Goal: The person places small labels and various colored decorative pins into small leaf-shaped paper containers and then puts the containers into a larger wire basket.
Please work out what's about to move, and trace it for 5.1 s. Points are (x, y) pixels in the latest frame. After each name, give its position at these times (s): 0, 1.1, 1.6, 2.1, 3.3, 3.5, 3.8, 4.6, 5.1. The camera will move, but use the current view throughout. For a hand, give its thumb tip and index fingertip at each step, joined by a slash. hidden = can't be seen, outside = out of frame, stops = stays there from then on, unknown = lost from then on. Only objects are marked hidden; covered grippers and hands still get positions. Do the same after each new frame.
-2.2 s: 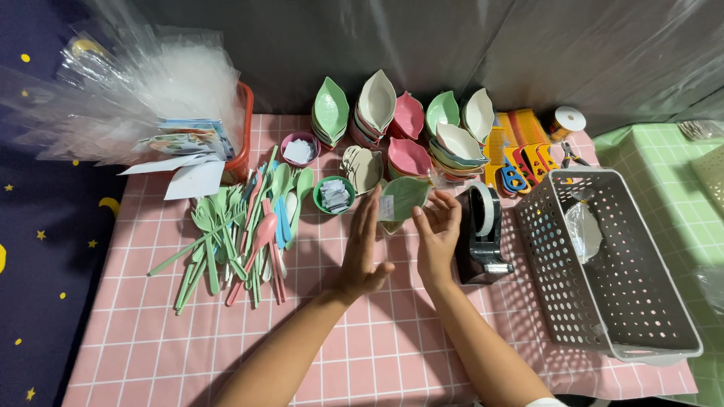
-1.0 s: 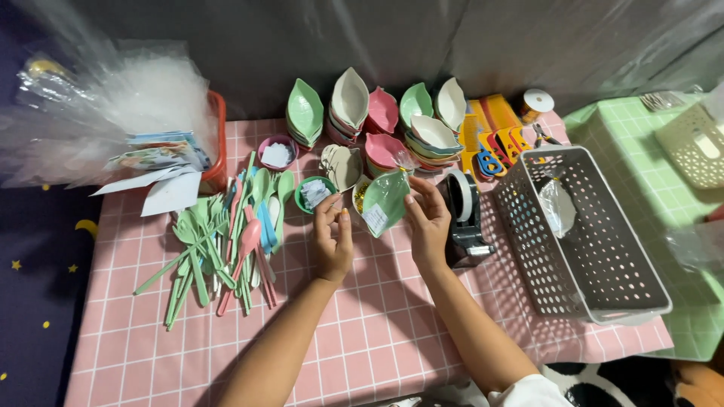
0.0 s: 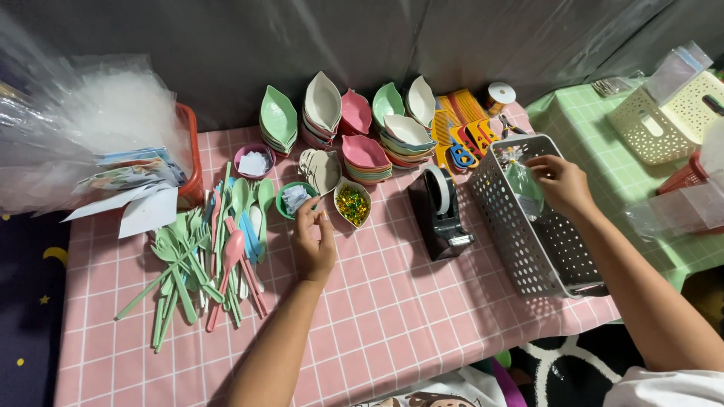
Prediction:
pink leaf dish: (364, 153) (364, 153) (355, 151) (344, 198) (343, 203) (357, 199) (362, 206) (340, 254) (341, 252)
left hand: (322, 216)/(319, 201) (323, 214)/(323, 202) (325, 214)/(327, 204) (317, 231)/(309, 197) (345, 222)/(328, 201) (335, 222)/(331, 207) (286, 204)/(289, 196) (296, 205)/(293, 203) (292, 203)/(292, 203)
right hand: (539, 172)/(526, 165) (370, 177)/(365, 160) (361, 177)/(366, 172) (354, 215)/(358, 215) (370, 206)/(363, 184) (379, 198)/(373, 175) (383, 198)/(377, 177) (352, 235)/(336, 220) (353, 232)/(339, 220)

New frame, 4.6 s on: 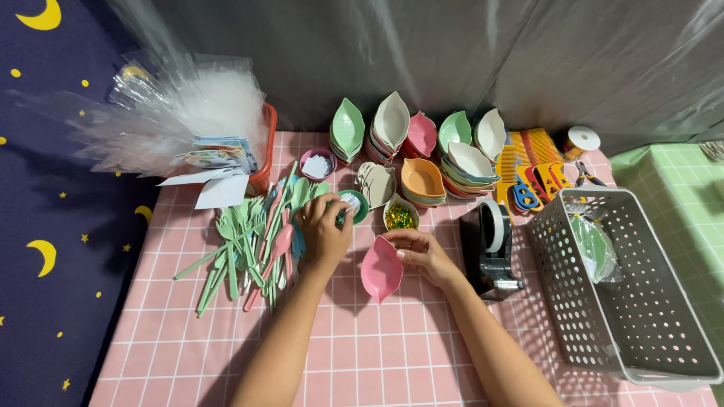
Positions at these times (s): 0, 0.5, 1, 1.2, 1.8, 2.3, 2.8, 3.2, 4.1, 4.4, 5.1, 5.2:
pink leaf dish: (381, 269) (383, 268) (383, 262) (381, 264) (381, 262) (383, 255) (395, 236) (396, 235) (398, 240) (397, 240) (372, 262) (372, 261)
small white paper label: hidden hidden hidden (349, 205) (362, 208) (380, 230) (395, 237) (394, 235) (395, 234) (397, 234) (373, 253) (373, 252)
left hand: (349, 213)/(347, 210) (346, 210)/(346, 210) (334, 202)/(338, 202) (344, 204)/(347, 205) (361, 215)/(350, 195) (378, 226)/(376, 219) (392, 236)/(392, 234) (393, 234)/(394, 229) (392, 229)/(391, 220) (389, 228)/(388, 222) (348, 210)/(358, 207) (344, 205)/(351, 200)
right hand: (397, 254)/(384, 235) (398, 251)/(387, 236) (402, 245)/(388, 233) (400, 248)/(386, 236) (401, 246)/(388, 234) (404, 239)/(396, 227) (411, 226)/(407, 215) (413, 225)/(408, 215) (406, 238)/(411, 215) (403, 241)/(408, 217) (377, 251)/(379, 232) (377, 251)/(379, 231)

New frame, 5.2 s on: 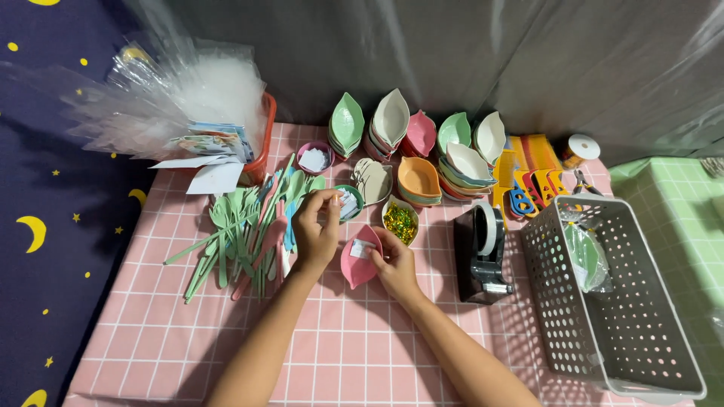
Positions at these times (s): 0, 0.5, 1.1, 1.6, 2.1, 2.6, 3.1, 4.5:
pink leaf dish: (361, 258) (363, 255) (361, 257) (362, 257) (364, 255) (378, 251) (416, 224) (399, 193)
small white paper label: (362, 249) (364, 248) (362, 250) (362, 250) (363, 248) (375, 243) (414, 216) (400, 186)
clear plastic bag: hidden hidden (206, 44) (266, 34) (317, 186) (342, 233) (361, 254) (375, 259)
left hand: (334, 198)/(342, 194) (227, 64)/(235, 56) (191, 57)/(197, 26) (203, 20)/(224, 4) (303, 176)/(296, 158) (322, 207)/(318, 204) (340, 212)/(338, 215) (381, 213)/(380, 211)
right hand: (366, 247)/(369, 227) (368, 247)/(369, 230) (367, 247)/(366, 233) (365, 248)/(364, 235) (366, 245)/(368, 227) (377, 240)/(381, 223) (421, 217)/(428, 206) (406, 185)/(411, 172)

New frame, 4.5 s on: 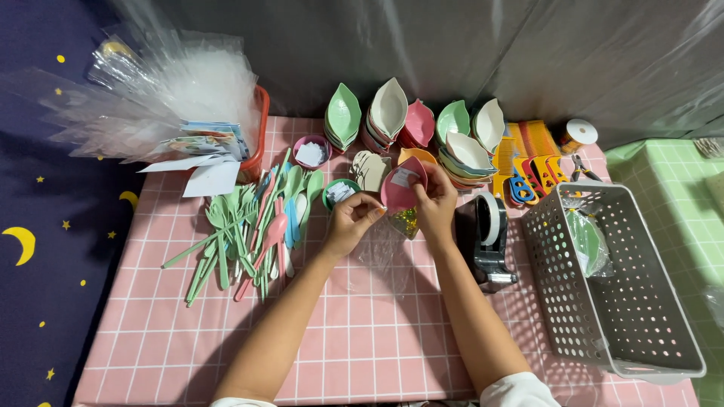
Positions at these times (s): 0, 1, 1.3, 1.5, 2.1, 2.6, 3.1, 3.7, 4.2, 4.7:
pink leaf dish: (403, 185) (393, 200) (395, 200) (397, 196) (384, 203) (389, 203) (384, 209) (376, 222) (373, 227) (373, 228)
small white paper label: (404, 179) (392, 198) (393, 198) (395, 194) (384, 213) (384, 211) (380, 214) (373, 227) (371, 232) (371, 233)
clear plastic bag: (381, 253) (381, 252) (377, 250) (375, 246) (375, 244) (375, 234) (375, 231) stops
left hand: (386, 207)/(384, 205) (373, 200)/(368, 200) (385, 208)/(372, 181) (384, 207)/(374, 173) (379, 205)/(370, 174) (377, 203)/(380, 202) (370, 200)/(373, 204) (361, 200)/(372, 198) (367, 200)/(379, 198) (371, 192)/(389, 186)
right hand: (410, 177)/(414, 164) (399, 195)/(399, 175) (401, 196)/(395, 168) (404, 193)/(399, 168) (387, 200)/(388, 166) (398, 201)/(392, 164) (394, 195)/(391, 171) (389, 205)/(381, 187) (379, 206)/(375, 194) (378, 201)/(379, 196)

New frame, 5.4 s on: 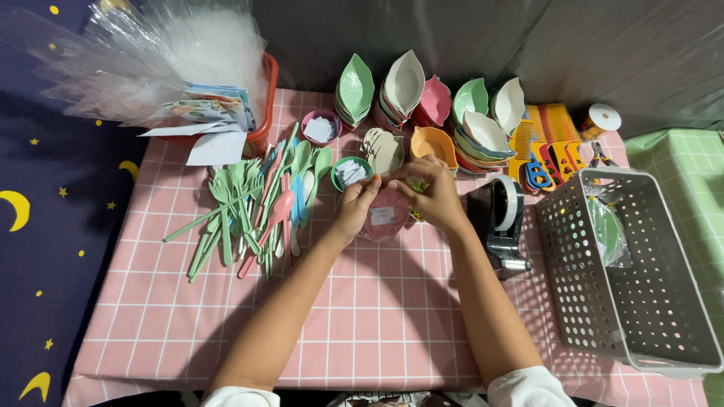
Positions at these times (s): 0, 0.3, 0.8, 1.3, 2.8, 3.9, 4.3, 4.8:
pink leaf dish: (385, 211) (386, 213) (383, 201) (402, 219) (390, 234) stops
small white paper label: (382, 216) (384, 219) (383, 207) (399, 225) (391, 236) (390, 248) stops
clear plastic bag: (385, 209) (386, 211) (388, 194) (401, 208) (391, 226) (388, 234) stops
left hand: (383, 177)/(398, 187) (386, 172)/(402, 176) (366, 160)/(386, 155) (377, 195)/(386, 179) (396, 200)/(397, 198) (395, 202)/(392, 195) (400, 201)/(404, 204) (401, 205)/(397, 193)
right hand: (385, 186)/(389, 180) (394, 177)/(399, 168) (422, 170)/(409, 158) (421, 188)/(408, 190) (413, 198)/(394, 203) (407, 204)/(391, 205) (410, 207)/(399, 222) (411, 203)/(395, 207)

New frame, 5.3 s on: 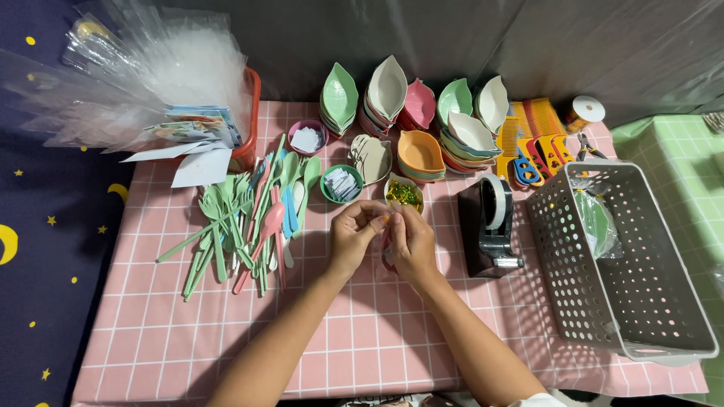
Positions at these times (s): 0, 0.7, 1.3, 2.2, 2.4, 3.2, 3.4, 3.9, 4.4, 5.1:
pink leaf dish: (388, 249) (388, 253) (392, 260) (398, 270) (393, 269) (374, 259) (375, 258) (375, 256) stops
small white paper label: (389, 256) hidden hidden (396, 282) (389, 281) (372, 272) (372, 271) (373, 269) (374, 267) (378, 266)
clear plastic bag: (385, 244) (386, 248) (383, 258) (396, 268) (390, 267) (372, 258) (372, 257) (373, 255) stops
left hand: (390, 214)/(388, 205) (385, 213)/(389, 210) (380, 215)/(380, 211) (398, 234)/(400, 236) (394, 234)/(394, 232) (376, 221)/(376, 219) stops
right hand: (399, 213)/(387, 218) (390, 217)/(387, 225) (372, 232)/(378, 235) (386, 223)/(376, 224) (390, 218)/(376, 223) (410, 213)/(411, 199) (406, 210)/(405, 199) (415, 202)/(412, 195) stops

